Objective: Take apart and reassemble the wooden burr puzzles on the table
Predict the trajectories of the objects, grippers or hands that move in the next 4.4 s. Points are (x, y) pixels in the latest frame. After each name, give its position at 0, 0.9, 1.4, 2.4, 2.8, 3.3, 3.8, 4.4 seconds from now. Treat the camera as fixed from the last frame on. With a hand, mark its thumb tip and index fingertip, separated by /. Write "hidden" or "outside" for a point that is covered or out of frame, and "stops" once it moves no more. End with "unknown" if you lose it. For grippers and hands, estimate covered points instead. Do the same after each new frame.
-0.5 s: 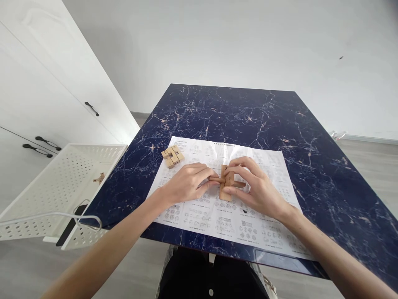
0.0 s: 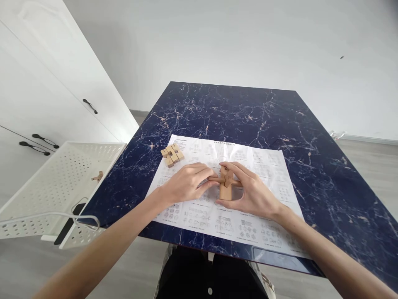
flat wooden plank with side notch: (226, 184) (229, 185) (230, 183) (206, 180) (207, 195) (218, 215) (243, 228) (208, 181)
flat wooden plank with oval slot: (223, 181) (228, 182) (225, 180) (205, 174) (208, 188) (220, 190) (233, 175) (226, 169)
flat wooden plank with T-shaped cutout: (228, 178) (233, 177) (227, 173) (226, 167) (234, 172) (234, 172) (234, 172) (236, 164)
left hand: (218, 183)/(214, 183) (222, 175)/(220, 177) (236, 211)/(230, 158) (215, 200)/(210, 160) (219, 219)/(213, 172) (232, 243)/(218, 180) (250, 207)/(246, 227) (210, 171)/(201, 183)
right hand: (217, 201)/(218, 165) (236, 180)/(227, 179) (238, 172)/(245, 191) (236, 167)/(241, 180) (224, 199)/(220, 186) (233, 194)/(229, 194) (253, 175)/(249, 178) (245, 165)/(241, 168)

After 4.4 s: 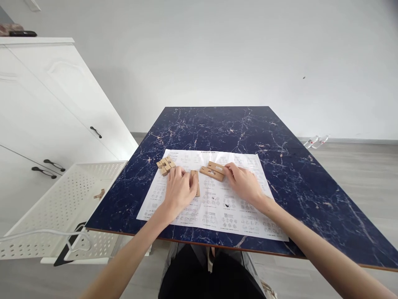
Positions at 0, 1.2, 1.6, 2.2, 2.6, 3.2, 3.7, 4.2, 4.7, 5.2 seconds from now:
flat wooden plank with side notch: (195, 184) (157, 196) (159, 181) (149, 184) stops
flat wooden plank with oval slot: (211, 174) (164, 186) (165, 173) stops
flat wooden plank with T-shaped cutout: (217, 168) (160, 192) (161, 178) (156, 179) stops
left hand: (197, 176)/(191, 186) (170, 193)/(160, 176) (172, 180)/(160, 163) (196, 195)/(192, 202) (196, 194)/(192, 201) (196, 194)/(192, 201) (196, 194)/(192, 201) (196, 193)/(192, 200) (197, 192)/(193, 200) (175, 163)/(165, 155)
right hand: (227, 169)/(225, 172) (224, 181)/(219, 183) (224, 182)/(219, 183) (227, 175)/(225, 181) (228, 174)/(229, 181) (226, 176)/(225, 182) (226, 176)/(226, 183) (228, 176)/(227, 183) (227, 177)/(225, 184) (226, 178)/(225, 185)

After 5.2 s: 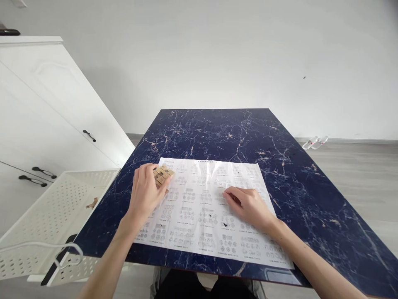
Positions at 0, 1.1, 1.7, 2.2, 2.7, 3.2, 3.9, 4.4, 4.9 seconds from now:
pale notched wooden block: (158, 180) (206, 192) (209, 192) (202, 175) (212, 184) (216, 191) (216, 195) stops
pale notched wooden block: (162, 175) (212, 189) (216, 190) (216, 190) (216, 190) (221, 191) (221, 195) (221, 196) (224, 196)
pale notched wooden block: (167, 172) (218, 189) (223, 192) (232, 182) (229, 188) (223, 195) (222, 200) (222, 202) (220, 203)
left hand: (170, 178)/(159, 168) (219, 201)/(218, 177) (216, 205)/(213, 180) (204, 177)/(205, 164) (213, 183)/(217, 182) (220, 191)/(223, 189) (222, 193)/(224, 192) (223, 197)/(222, 197) (222, 195)/(225, 197)
right hand: (226, 195)/(224, 201) (228, 189)/(230, 198) (220, 201)/(221, 178) (228, 191)/(231, 170) (227, 195)/(228, 173) (223, 196)/(218, 178) (222, 200)/(216, 181) (221, 201)/(214, 183) (222, 203)/(214, 185)

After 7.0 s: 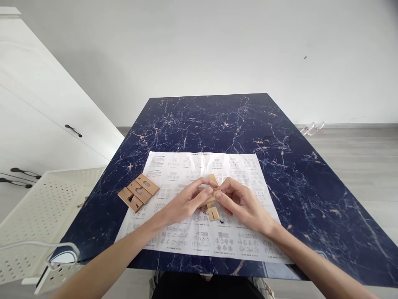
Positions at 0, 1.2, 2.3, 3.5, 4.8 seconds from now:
pale notched wooden block: (208, 198) (209, 200) (197, 174) (208, 192) (209, 196)
pale notched wooden block: (213, 182) (211, 183) (212, 183) (221, 200) (216, 202)
pale notched wooden block: (213, 212) (214, 213) (201, 184) (212, 203) (214, 208)
left hand: (215, 190)/(219, 191) (214, 193)/(221, 195) (197, 172)/(204, 170) (219, 221)/(219, 184) (221, 226)/(224, 184)
right hand: (215, 193)/(220, 200) (216, 197)/(216, 199) (218, 186)/(219, 188) (220, 199)/(209, 198) (220, 195)/(220, 196)

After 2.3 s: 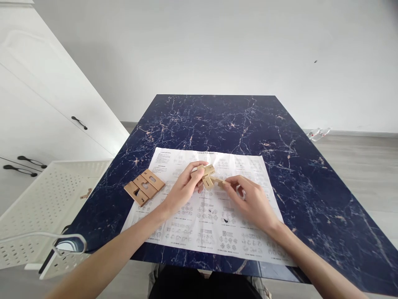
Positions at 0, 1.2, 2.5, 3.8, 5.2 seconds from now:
pale notched wooden block: (204, 171) (216, 189) (216, 194) (214, 204) hidden
pale notched wooden block: (218, 181) (228, 198) (222, 200) (227, 204) hidden
pale notched wooden block: (208, 181) (219, 200) (220, 205) (220, 207) hidden
left hand: (205, 169)/(211, 167) (226, 219)/(227, 182) (227, 223)/(232, 182) (226, 231)/(230, 192) (165, 198)/(149, 175)
right hand: (225, 184)/(224, 187) (228, 197)/(215, 195) (227, 193)/(226, 194) (226, 194)/(228, 215) (244, 170)/(242, 178)

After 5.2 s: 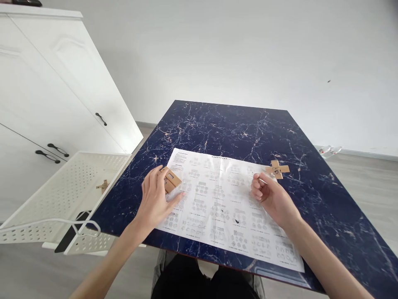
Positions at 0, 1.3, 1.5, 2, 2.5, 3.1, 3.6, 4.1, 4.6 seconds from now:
flat wooden plank with side notch: hidden hidden hidden (217, 202) (207, 191) (207, 178) (228, 173) (235, 177) (234, 178)
flat wooden plank with oval slot: (173, 178) (184, 175) (211, 185) (234, 197) (232, 197) (234, 194) (248, 175) stops
flat wooden plank with T-shaped cutout: (168, 184) (178, 180) (207, 192) (228, 199) stops
left hand: (183, 191)/(171, 169) (187, 186)/(180, 163) (216, 202)/(210, 169) (234, 224)/(230, 180) (206, 200)/(204, 186) (202, 183)/(199, 189) (221, 174)/(223, 182) (226, 180)/(232, 183) (224, 180)/(229, 183)
right hand: (259, 173)/(256, 181) (246, 182)/(245, 194) (245, 182)/(244, 194) (235, 193)/(235, 191) (232, 193)/(237, 188) (233, 198)/(239, 192) (249, 182)/(249, 189) (245, 187)/(241, 168) (246, 189)/(246, 165)

